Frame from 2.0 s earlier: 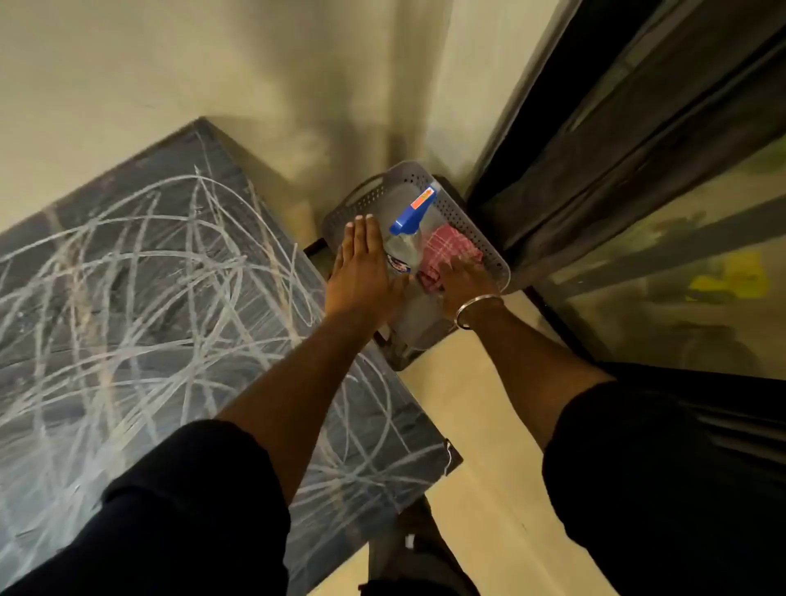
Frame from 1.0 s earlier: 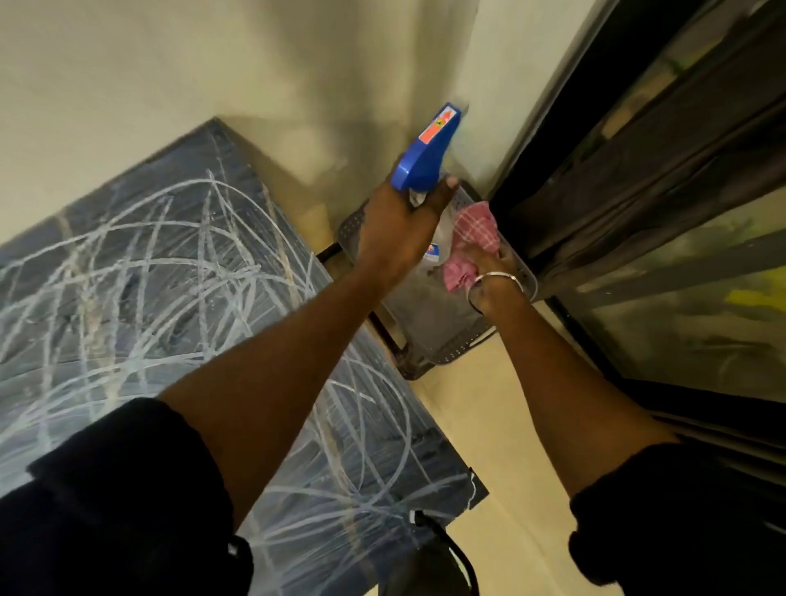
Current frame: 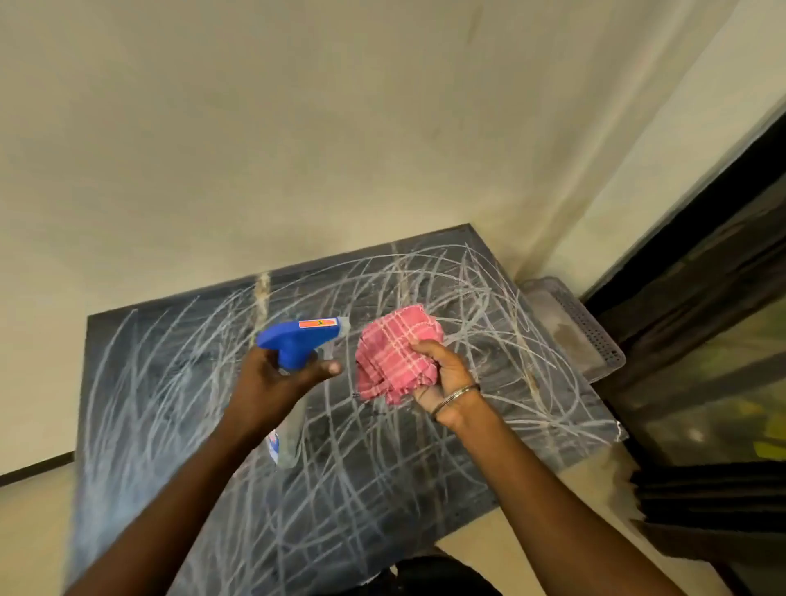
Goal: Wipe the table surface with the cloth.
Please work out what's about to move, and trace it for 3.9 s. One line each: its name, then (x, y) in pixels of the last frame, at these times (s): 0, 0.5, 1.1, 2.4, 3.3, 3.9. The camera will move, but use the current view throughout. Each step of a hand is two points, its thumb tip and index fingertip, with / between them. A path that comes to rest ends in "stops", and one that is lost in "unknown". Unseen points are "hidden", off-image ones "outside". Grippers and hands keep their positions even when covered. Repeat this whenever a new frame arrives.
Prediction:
clear spray bottle with blue nozzle: (292, 393) (268, 405) (283, 440) (131, 517) (13, 464) (22, 466)
pink checked cloth: (397, 353) (384, 335) (388, 330) (282, 345) (119, 320) (167, 311)
left hand: (344, 366)/(315, 366) (332, 367)/(307, 344) (311, 374)/(300, 380) (162, 406)/(146, 436) (47, 389)/(34, 406) (58, 393)/(46, 408)
right hand: (400, 350)/(398, 341) (397, 333)/(385, 318) (398, 326)/(385, 309) (287, 337)/(283, 332) (110, 347)/(101, 319) (162, 335)/(161, 306)

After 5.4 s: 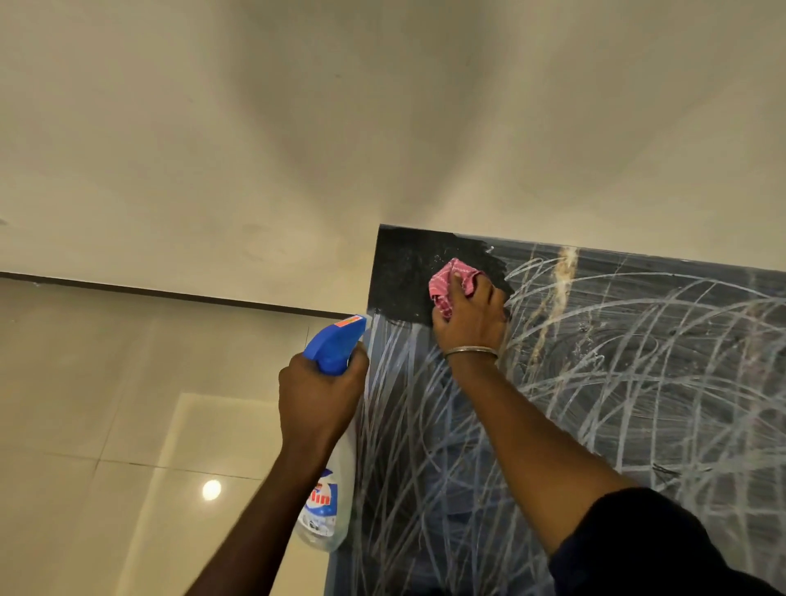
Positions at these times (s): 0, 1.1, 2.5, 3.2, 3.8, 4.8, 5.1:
clear spray bottle with blue nozzle: (334, 445) (333, 476) (280, 485) (264, 505) (249, 525) (247, 558) (240, 563)
pink checked cloth: (456, 285) (401, 309) (389, 341) (376, 363) (433, 381) (362, 433) (476, 439)
left hand: (357, 342)/(349, 358) (349, 369)/(343, 373) (331, 383)/(321, 390) (317, 404)/(305, 413) (308, 420)/(296, 432) (304, 447)/(293, 448) (297, 454)/(287, 451)
right hand: (436, 308)/(461, 274) (380, 333)/(405, 295) (363, 371)/(384, 329) (352, 391)/(375, 349) (404, 405)/(436, 367) (347, 477)/(354, 421) (445, 466)/(476, 431)

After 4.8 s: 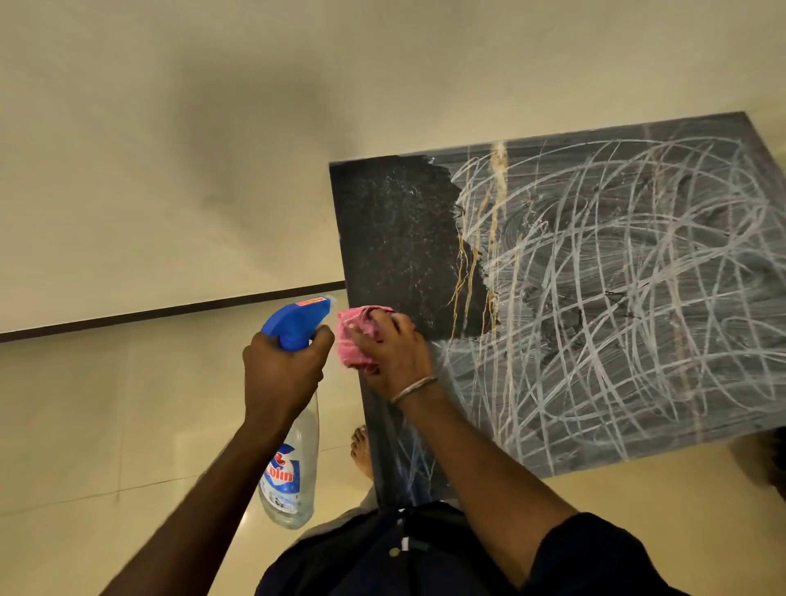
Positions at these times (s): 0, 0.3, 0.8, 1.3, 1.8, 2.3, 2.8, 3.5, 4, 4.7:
clear spray bottle with blue nozzle: (298, 420) (294, 429) (299, 428) (317, 425) (311, 429) (304, 450) (315, 497) (336, 501) (349, 496) (379, 516)
pink checked cloth: (365, 335) (461, 311) (402, 341) (375, 354) (454, 337) (412, 359) (360, 405) (371, 433) (434, 423) (454, 452)
left hand: (319, 328)/(310, 329) (315, 336)/(305, 338) (322, 337)/(313, 339) (346, 335)/(338, 342) (341, 337)/(332, 344) (327, 352)/(317, 357) (329, 393)/(318, 396) (345, 399)/(334, 400) (359, 393)/(346, 394) (389, 416)/(373, 414)
right hand: (363, 375)/(355, 327) (442, 341)/(460, 305) (391, 377)/(397, 330) (356, 395)/(369, 342) (432, 366)/(455, 329) (402, 398)/(409, 350) (345, 444)/(346, 391) (359, 478)/(356, 418) (416, 467)/(434, 408) (439, 494)/(450, 436)

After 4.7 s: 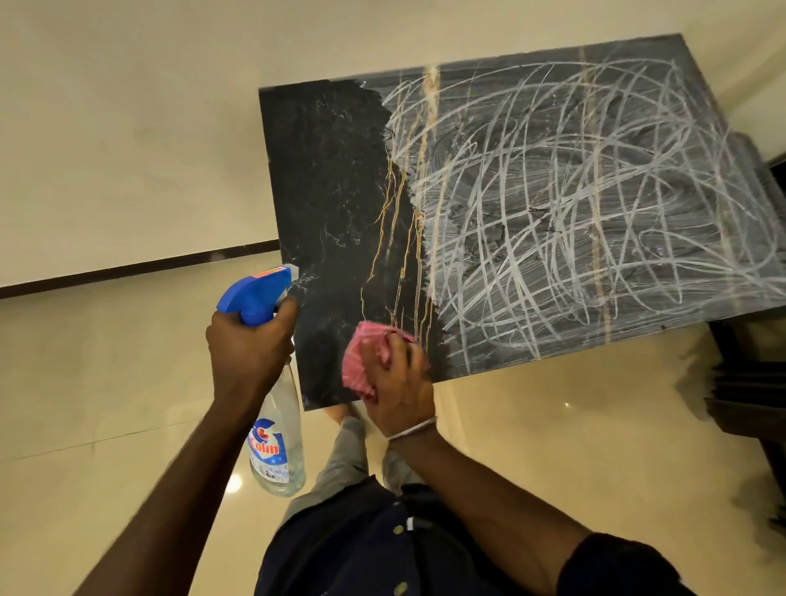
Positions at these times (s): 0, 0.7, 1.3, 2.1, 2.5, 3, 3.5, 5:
clear spray bottle with blue nozzle: (276, 387) (312, 387) (330, 383) (326, 376) (313, 356) (302, 326) (309, 307) (334, 259)
pink checked cloth: (375, 355) (463, 345) (493, 324) (427, 309) (487, 287) (435, 285) (393, 281) (463, 199)
left hand: (284, 297)/(273, 300) (335, 298)/(325, 300) (354, 293)/(343, 292) (344, 279)/(332, 280) (333, 258)/(325, 263) (331, 232)/(324, 234) (337, 216)/(328, 219) (346, 171)/(336, 178)
right hand: (360, 392)/(371, 340) (449, 381)/(462, 333) (472, 354)/(493, 317) (415, 354)/(422, 299) (469, 323)/(487, 277) (427, 329)/(430, 278) (390, 330)/(383, 278) (448, 238)/(463, 191)

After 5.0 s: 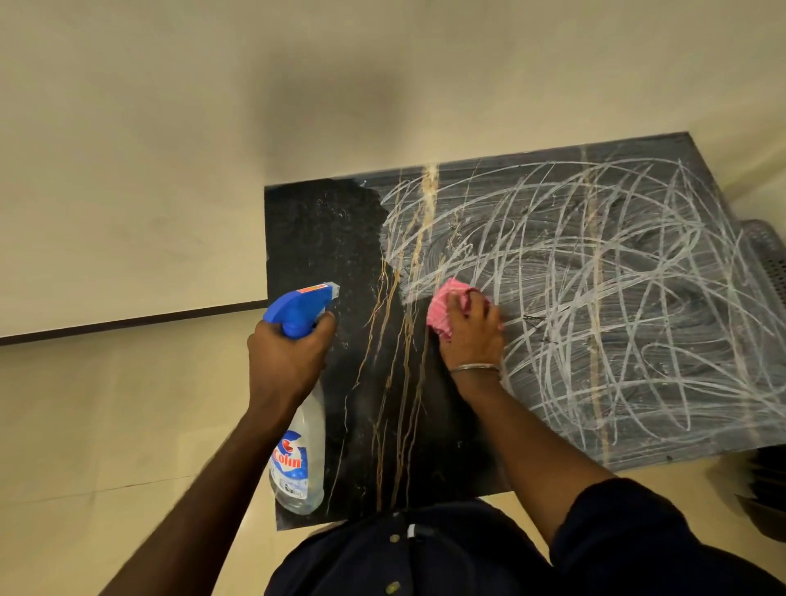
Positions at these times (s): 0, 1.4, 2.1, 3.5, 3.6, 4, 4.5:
clear spray bottle with blue nozzle: (303, 406) (301, 356) (299, 344) (280, 314) (279, 311) (279, 303) (280, 303)
pink checked cloth: (454, 307) (438, 260) (433, 236) (369, 202) (347, 207) (393, 181) (403, 178)
left hand: (322, 313)/(314, 317) (322, 276)/(314, 280) (314, 268)/(307, 273) (294, 240)/(284, 242) (292, 239)/(283, 242) (292, 233)/(285, 242) (292, 232)/(285, 242)
right hand: (438, 345)/(454, 299) (419, 285)/(441, 250) (414, 259)/(439, 225) (360, 226)/(372, 190) (341, 233)/(342, 196) (382, 204)/(398, 177) (399, 200)/(402, 171)

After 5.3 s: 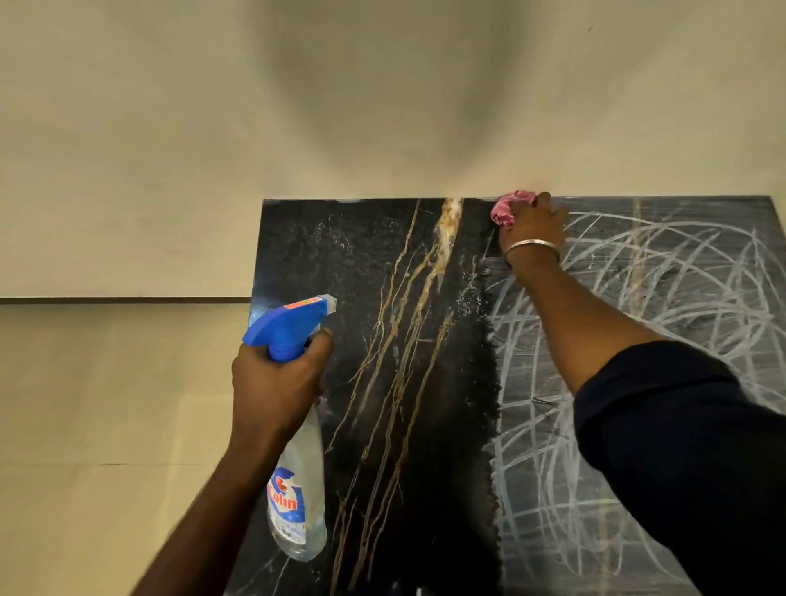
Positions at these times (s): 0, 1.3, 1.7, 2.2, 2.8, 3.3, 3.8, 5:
clear spray bottle with blue nozzle: (298, 435) (314, 471) (291, 460) (333, 454) (389, 471) (376, 481) (362, 490) (376, 526)
pink checked cloth: (517, 210) (500, 239) (513, 260) (451, 298) (475, 314) (550, 313) (586, 335) (516, 389)
left hand: (319, 330)/(310, 345) (339, 362)/(331, 379) (324, 352)/(314, 362) (367, 351)/(358, 359) (429, 366)/(412, 373) (418, 378)/(413, 387) (410, 388)/(401, 392) (416, 414)/(403, 418)
right hand: (507, 235)/(517, 212) (488, 268)/(501, 235) (506, 287)/(510, 253) (446, 325)/(443, 284) (465, 344)/(469, 299) (532, 338)/(552, 302) (572, 362)/(588, 324) (513, 427)/(512, 377)

